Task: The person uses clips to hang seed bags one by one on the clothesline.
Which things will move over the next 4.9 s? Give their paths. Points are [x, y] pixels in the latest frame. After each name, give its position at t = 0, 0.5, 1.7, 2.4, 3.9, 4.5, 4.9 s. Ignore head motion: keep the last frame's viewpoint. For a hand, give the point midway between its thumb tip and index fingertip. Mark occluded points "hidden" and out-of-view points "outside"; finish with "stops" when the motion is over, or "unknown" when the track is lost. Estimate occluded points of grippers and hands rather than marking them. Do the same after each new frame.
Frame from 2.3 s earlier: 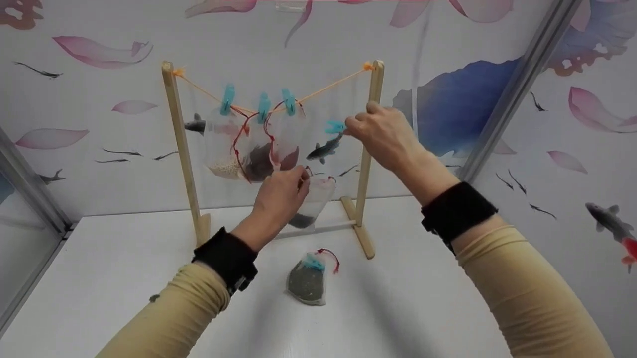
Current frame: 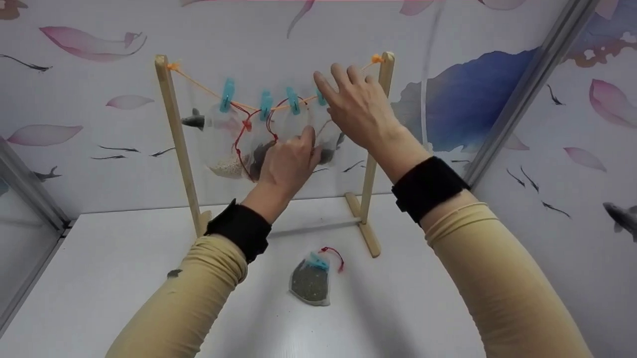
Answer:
clear bag of dark seeds: [324, 144] [318, 131] stops
blue clothes clip: [317, 263] [317, 263] [314, 271] [316, 275] [308, 279] [308, 276] [318, 272]
left hand: [318, 147] [310, 228] [314, 269] [324, 277] [313, 279] [311, 275] [317, 274]
right hand: [327, 94] [339, 166] [323, 274] [319, 272] [320, 289] [321, 282] [334, 278]

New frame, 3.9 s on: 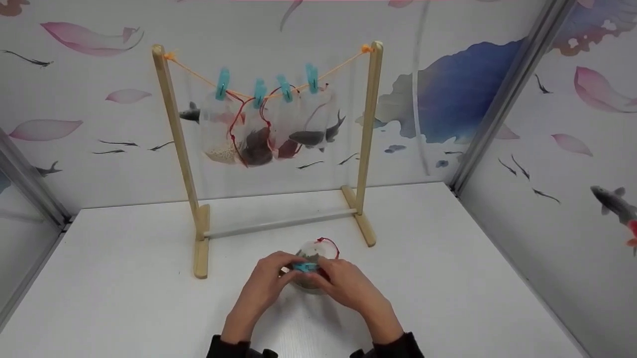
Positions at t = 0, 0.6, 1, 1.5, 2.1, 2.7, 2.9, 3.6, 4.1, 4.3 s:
clear bag of green seeds with red drawstring: [311, 271] [310, 270] [312, 271] [309, 274] [303, 284] [303, 277] [308, 275] [329, 197] [344, 133] [346, 118]
blue clothes clip: [306, 266] [305, 263] [315, 259] [331, 248] [329, 248] [329, 248] [338, 229] [352, 84] [349, 64] [347, 65]
left hand: [310, 267] [309, 263] [314, 263] [312, 282] [307, 272] [305, 258] [311, 255] [337, 175] [344, 109] [347, 96]
right hand: [318, 276] [319, 269] [331, 265] [346, 256] [344, 257] [343, 256] [351, 235] [366, 92] [361, 67] [360, 70]

